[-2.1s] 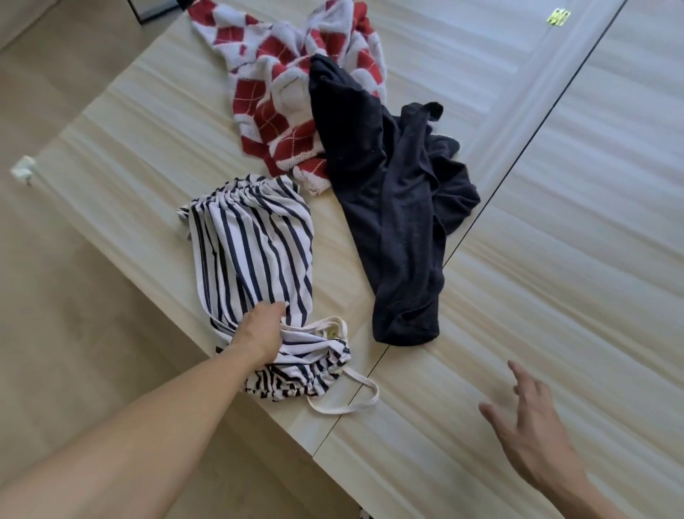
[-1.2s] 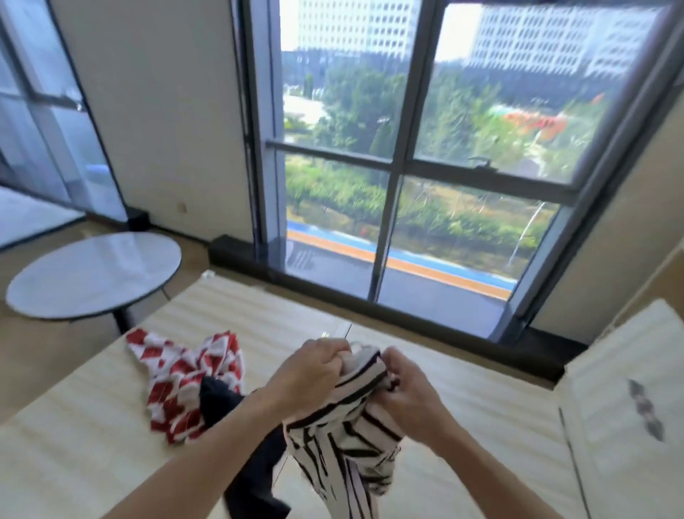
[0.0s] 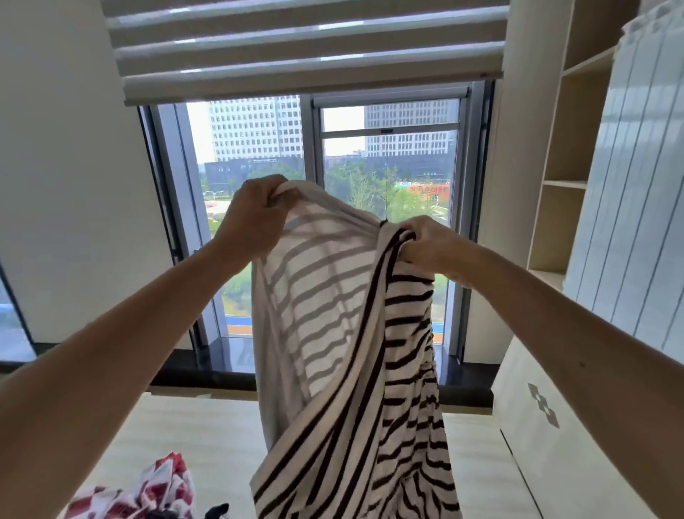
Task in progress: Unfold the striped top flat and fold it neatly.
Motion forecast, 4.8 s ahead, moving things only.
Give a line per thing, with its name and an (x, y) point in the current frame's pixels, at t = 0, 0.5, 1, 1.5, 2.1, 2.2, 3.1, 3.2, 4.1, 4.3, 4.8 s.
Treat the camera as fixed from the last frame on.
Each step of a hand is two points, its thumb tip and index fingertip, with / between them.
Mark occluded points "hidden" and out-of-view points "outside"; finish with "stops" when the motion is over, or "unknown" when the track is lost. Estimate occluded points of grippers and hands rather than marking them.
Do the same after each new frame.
black and white striped top: (353, 364) (357, 370) (363, 392) (366, 438) (370, 411) (359, 427) (396, 426) (395, 423) (345, 409) (330, 405) (254, 417)
left hand: (289, 188)/(292, 207) (352, 207)/(366, 193) (324, 229)/(272, 170) (354, 349)/(355, 344) (346, 262)/(352, 268) (335, 262)/(343, 263) (379, 278)/(381, 283) (367, 270)/(377, 272) (202, 232)/(209, 243) (200, 228)/(216, 242) (274, 229)/(268, 248)
right hand: (390, 252)/(388, 254) (357, 309)/(377, 253) (376, 309)/(367, 319) (380, 257)/(389, 257) (365, 330)/(419, 280) (350, 372)/(399, 320) (380, 286)/(393, 256) (386, 318)/(394, 299) (446, 238)/(445, 237) (421, 228)/(424, 219) (329, 331)/(317, 335)

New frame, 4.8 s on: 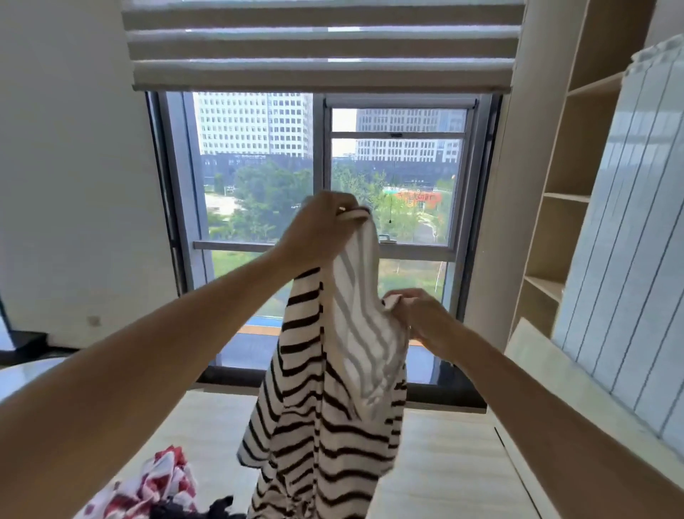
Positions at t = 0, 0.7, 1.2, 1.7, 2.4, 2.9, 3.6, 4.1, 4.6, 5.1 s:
black and white striped top: (331, 391) (354, 383) (409, 383) (430, 387) (435, 411) (391, 459) (351, 502) outside outside outside
left hand: (356, 216)/(352, 234) (236, 259)/(248, 260) (349, 228)/(333, 255) (341, 237)/(342, 253) (351, 294)/(328, 297) unknown
right hand: (391, 316)/(383, 318) (473, 213)/(473, 225) (518, 219)/(518, 242) (523, 241)/(523, 259) (519, 335)/(538, 334) unknown

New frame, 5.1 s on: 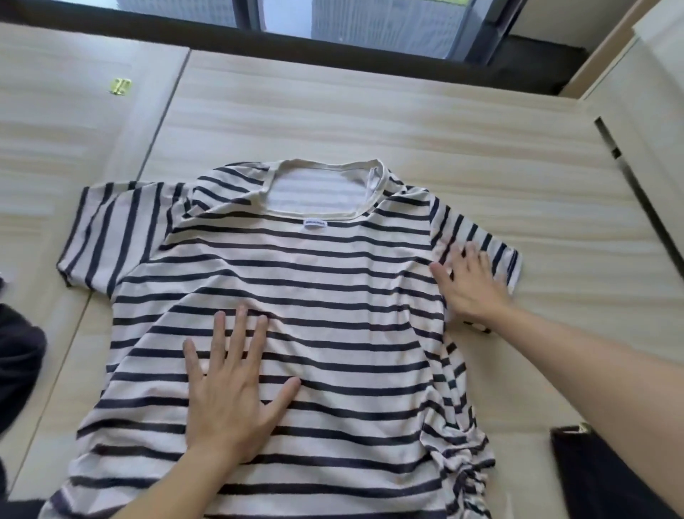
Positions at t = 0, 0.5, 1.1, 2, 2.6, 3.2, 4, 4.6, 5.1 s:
black and white striped top: (283, 353) (282, 332) (274, 328) (300, 329) (300, 324) (308, 317) (323, 313) (313, 317) (317, 334)
left hand: (295, 375)/(258, 319) (293, 379)/(260, 322) (295, 379)/(259, 322) (297, 374)/(261, 316) (110, 234)/(75, 241) (246, 228)/(247, 212) (234, 167)/(240, 160) (261, 231)/(247, 193) (276, 208)/(267, 165)
right hand: (437, 266)/(461, 244) (497, 270)/(515, 274) (426, 230)/(426, 207) (337, 356)/(366, 319) (334, 357)/(365, 317) (335, 351)/(365, 318) (336, 350)/(366, 320) (384, 245)/(402, 205) (382, 231)/(403, 186)

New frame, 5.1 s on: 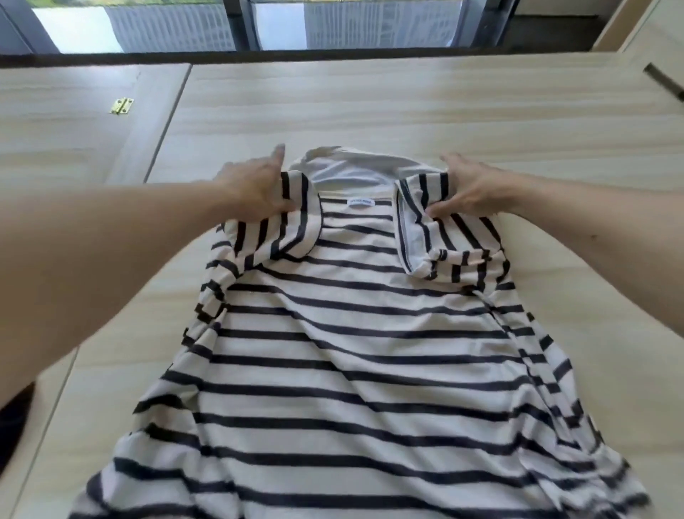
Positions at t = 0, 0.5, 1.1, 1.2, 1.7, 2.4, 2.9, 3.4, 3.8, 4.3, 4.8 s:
black and white striped top: (358, 348) (359, 491) outside outside outside outside outside outside outside outside outside
left hand: (295, 203)/(280, 158) (238, 181)/(253, 175) outside outside outside outside outside outside outside unknown
right hand: (421, 215)/(437, 163) (502, 225)/(484, 214) outside outside outside outside unknown

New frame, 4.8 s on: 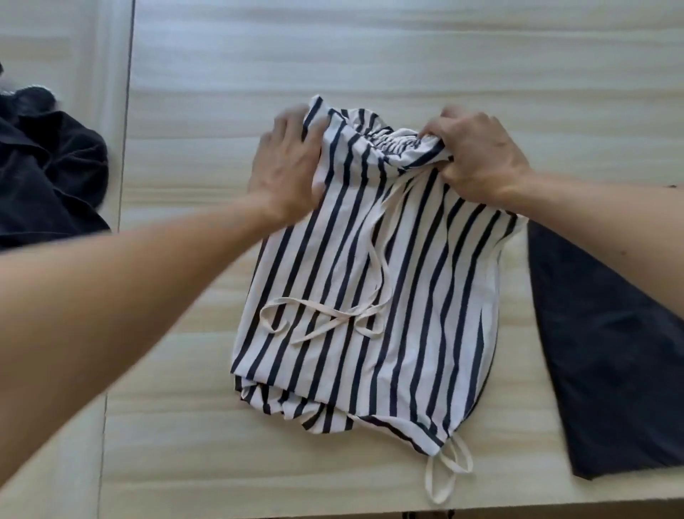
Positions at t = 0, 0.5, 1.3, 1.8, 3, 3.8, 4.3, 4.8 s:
black and white striped top: (374, 278) (397, 267) (391, 346) (388, 352) (269, 355) (306, 355) (285, 374) (297, 363)
left hand: (318, 184)/(319, 115) (344, 134)/(350, 134) (340, 371)/(339, 321) (365, 349)/(344, 278) (267, 324)/(247, 319) (296, 324)/(285, 328) (272, 300)/(293, 314) (321, 333)/(299, 340)
right hand: (445, 151)/(423, 135) (476, 146)/(452, 129) (397, 376)/(411, 331) (458, 355)/(533, 340) (289, 379)/(319, 314) (425, 319)/(426, 332) (281, 317)/(286, 322) (341, 336)/(357, 312)

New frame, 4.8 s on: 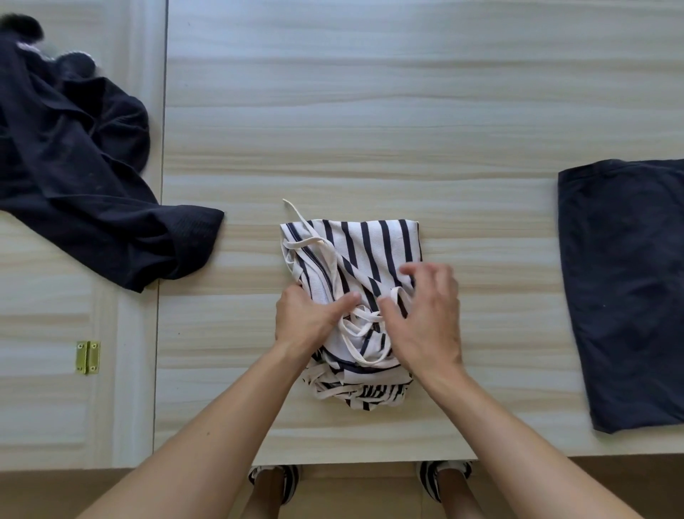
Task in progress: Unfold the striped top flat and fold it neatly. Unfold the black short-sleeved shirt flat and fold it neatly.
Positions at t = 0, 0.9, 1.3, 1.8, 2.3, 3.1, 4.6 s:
black and white striped top: (355, 310) outside (660, 326) (661, 325) (608, 287) stops
black short-sleeved collared shirt: (73, 166) (73, 166) (73, 166) (73, 166) (73, 166) (39, 183) (223, 303)
left hand: (363, 293)/(337, 301) outside/(677, 271) (677, 314)/(611, 273) (677, 316)/(676, 267) (345, 194)/(323, 129) (174, 300)/(182, 301) (118, 298)/(96, 259)
right hand: (382, 295)/(397, 274) outside outside (661, 347)/outside (403, 216)/(439, 141) (107, 204)/(155, 155) (332, 187)/(331, 169)

